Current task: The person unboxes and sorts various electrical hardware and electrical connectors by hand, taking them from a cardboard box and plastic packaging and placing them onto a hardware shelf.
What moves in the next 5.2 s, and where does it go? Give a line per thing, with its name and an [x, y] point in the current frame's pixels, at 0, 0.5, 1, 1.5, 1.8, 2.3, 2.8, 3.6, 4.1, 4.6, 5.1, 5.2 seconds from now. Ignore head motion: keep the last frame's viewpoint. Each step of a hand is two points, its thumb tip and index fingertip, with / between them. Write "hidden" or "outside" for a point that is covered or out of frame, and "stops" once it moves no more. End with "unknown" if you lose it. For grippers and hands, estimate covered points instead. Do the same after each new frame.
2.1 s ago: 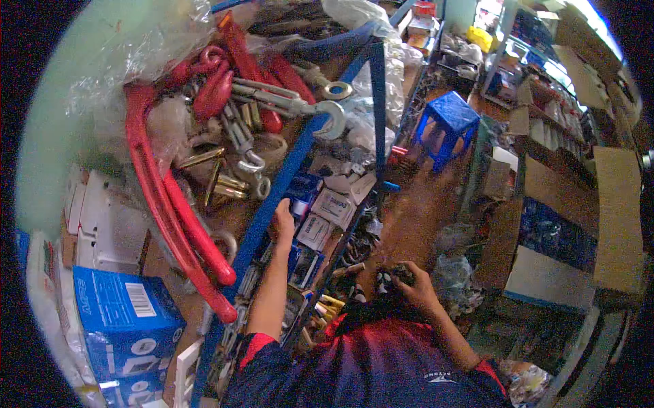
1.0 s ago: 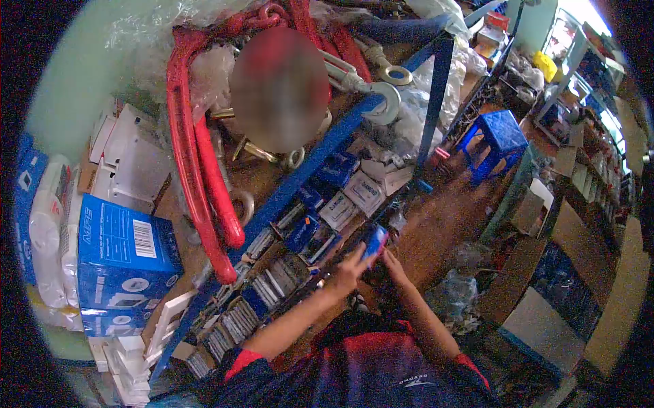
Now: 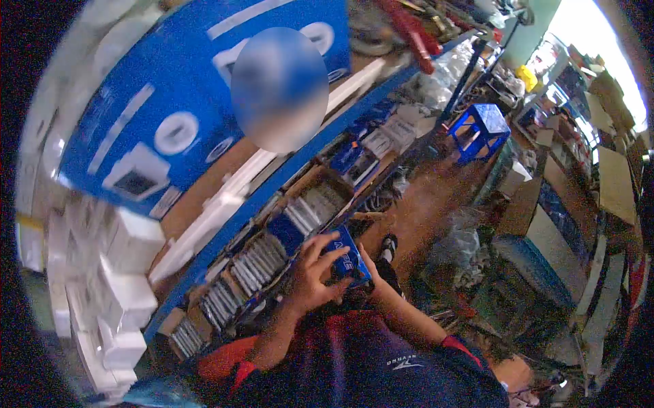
small blue cardboard box: [345, 257] [312, 290] [300, 287] [294, 290] [299, 293] [297, 301] stops
dirty grey rag: hidden [348, 305] [329, 294] [321, 297] [329, 297] [329, 298] [327, 297] [320, 302] [328, 293] [284, 282] [292, 278] [298, 266]
left hand: [350, 277]/[348, 250] [299, 304]/[299, 279] [293, 302]/[283, 286] [293, 299]/[284, 291] [298, 306]/[286, 289] [295, 319]/[288, 297] [297, 322]/[287, 299] [302, 314]/[286, 291] [290, 313]/[283, 295] [285, 302]/[288, 292] [287, 302]/[290, 292] [292, 305]/[293, 295]
right hand: [361, 243]/[336, 244] [336, 266]/[318, 271] [314, 301]/[313, 276] [306, 305]/[304, 284] [317, 304]/[320, 269] [318, 306]/[319, 284] [318, 311]/[319, 285] [302, 312]/[310, 285] [316, 297]/[318, 278] [281, 292]/[271, 265] [279, 282]/[281, 272] [282, 267]/[288, 263]

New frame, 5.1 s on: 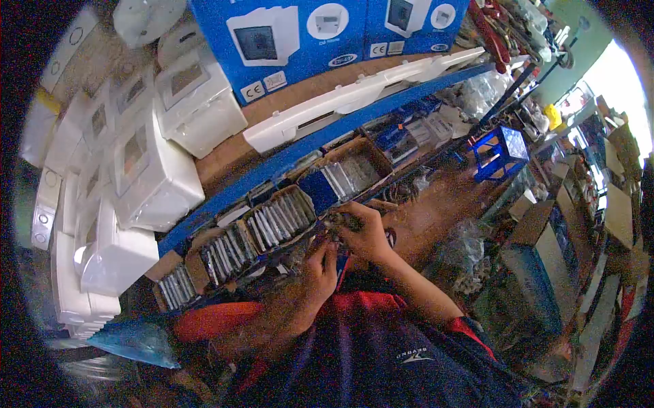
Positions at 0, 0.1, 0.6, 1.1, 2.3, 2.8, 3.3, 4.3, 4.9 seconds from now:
small blue cardboard box: [339, 251] [342, 249] [316, 236] [315, 239] [322, 253] [325, 245] [382, 192] [446, 129] [437, 136]
dirty grey rag: [345, 221] [353, 211] [322, 254] [329, 256] [357, 242] [347, 245] [352, 227] [475, 153] [451, 152]
left hand: [333, 247]/[334, 240] [337, 251]/[337, 243] [312, 243]/[324, 231] [299, 246]/[306, 234] [311, 254]/[329, 234] [329, 245]/[323, 215] [309, 229]/[331, 213] [433, 110]/[444, 120] [431, 122]/[435, 129]
right hand: [332, 223]/[334, 213] [338, 207]/[341, 207] [324, 292]/[310, 268] [331, 292]/[322, 261] [349, 266]/[367, 204] [336, 269]/[353, 221] [353, 251]/[363, 190] [471, 157]/[475, 138] [448, 156]/[450, 146]

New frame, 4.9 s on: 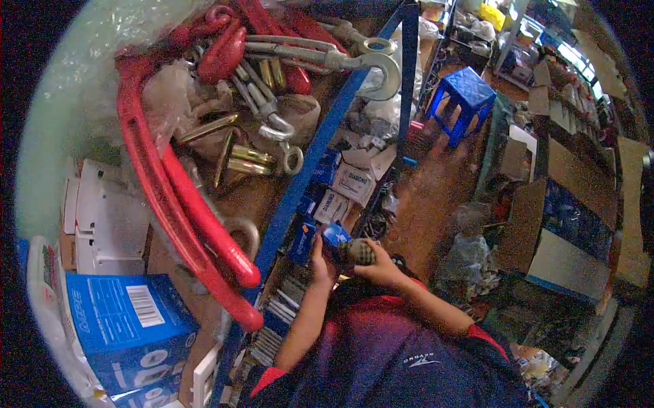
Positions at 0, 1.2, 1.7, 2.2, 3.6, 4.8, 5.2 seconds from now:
small blue cardboard box: [335, 242] hidden hidden hidden [324, 176] [361, 220] [366, 223]
dirty grey rag: [358, 254] hidden hidden hidden hidden [388, 231] [385, 228]
blue box with orange sticker: [301, 242] [307, 242] [305, 236] hidden hidden [315, 182] [315, 182]
left hand: [316, 236]/[330, 229] [317, 251]/[302, 240] [312, 250]/[300, 239] [286, 200]/[271, 210] [316, 202]/[292, 190] [357, 237]/[337, 218] [335, 240]/[320, 220]
right hand: [353, 270]/[358, 240] [342, 208]/[344, 190] [350, 181]/[347, 191] [348, 196]/[353, 200] [333, 180]/[337, 182] [384, 236]/[379, 206] [390, 222]/[384, 201]

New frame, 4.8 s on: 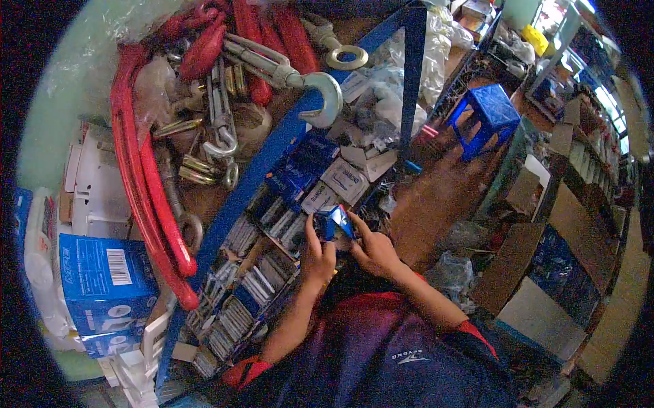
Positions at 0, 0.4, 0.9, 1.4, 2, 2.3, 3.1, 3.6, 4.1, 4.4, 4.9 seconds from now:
small blue cardboard box: [334, 223] [337, 228] [330, 223] [328, 219] [326, 213] [329, 212] [325, 217] [324, 226] [319, 230] [320, 232] [324, 231]
dirty grey rag: [358, 241] [356, 237] [354, 232] [353, 227] [353, 227] [356, 225] [354, 237] [352, 241] [353, 244] [355, 243] [359, 242]
left hand: [327, 239]/[310, 216] [305, 237]/[293, 215] [308, 237]/[294, 215] [325, 232]/[322, 212] [332, 229]/[323, 209] [334, 230]/[317, 206] [344, 231]/[304, 197] [311, 226]/[307, 209] [322, 233]/[306, 208] [313, 231]/[300, 213] [311, 228]/[304, 224]
right hand: [353, 244]/[355, 214] [362, 232]/[362, 210] [351, 232]/[354, 207] [343, 232]/[347, 208] [343, 230]/[345, 208] [344, 229]/[348, 205] [345, 243]/[342, 214] [343, 248]/[337, 222] [341, 251]/[334, 227] [342, 250]/[335, 230] [345, 246]/[339, 229]

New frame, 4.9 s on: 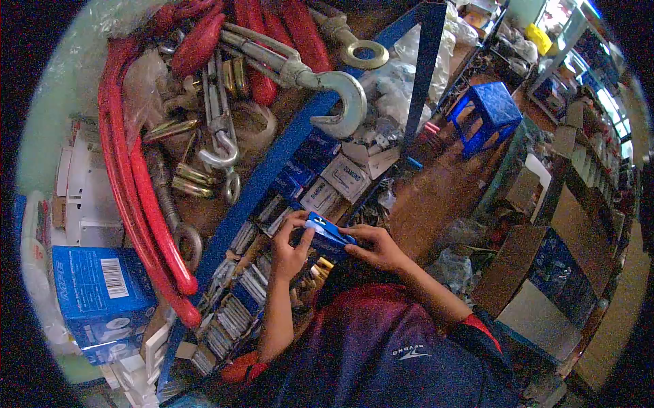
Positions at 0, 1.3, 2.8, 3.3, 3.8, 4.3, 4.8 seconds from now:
small blue cardboard box: [327, 234] [329, 225] [291, 202] [298, 170] [316, 161] hidden hidden
dirty grey rag: [363, 245] [377, 226] [381, 251] [395, 240] [402, 235] [410, 234] [422, 236]
small blue cardboard box: [318, 150] [318, 150] [318, 150] [318, 150] [318, 150] [331, 141] [341, 132]
left hand: [314, 230]/[306, 226] [326, 239]/[318, 224] [267, 195]/[263, 195] [289, 158]/[280, 152] [311, 178]/[304, 159] [327, 154]/[324, 134] [343, 151]/[327, 138]
right hand: [349, 249]/[342, 231] [363, 226]/[367, 211] [376, 259]/[376, 253] [402, 254]/[403, 248] [406, 246]/[407, 242] [417, 245]/[419, 243] [419, 245]/[427, 232]

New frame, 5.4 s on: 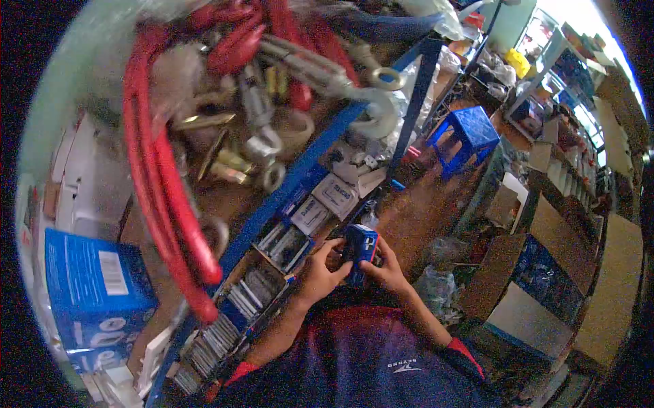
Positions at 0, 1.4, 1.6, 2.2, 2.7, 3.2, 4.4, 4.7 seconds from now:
dirty grey rag: [376, 262] [268, 390] [266, 394] outside [222, 389] [219, 396] outside outside
small blue cardboard box: [360, 252] [247, 391] [249, 392] [257, 378] [237, 397] [238, 403] outside outside
left hand: [350, 264]/[341, 242] [251, 402]/[239, 382] [255, 397]/[241, 380] [248, 380]/[247, 364] [234, 390]/[235, 373] [227, 395]/[240, 382] outside outside
right hand: [359, 265]/[368, 233] [261, 395]/[257, 382] [258, 397]/[257, 382] outside/[254, 403] outside/[223, 397] outside/[222, 400] outside outside

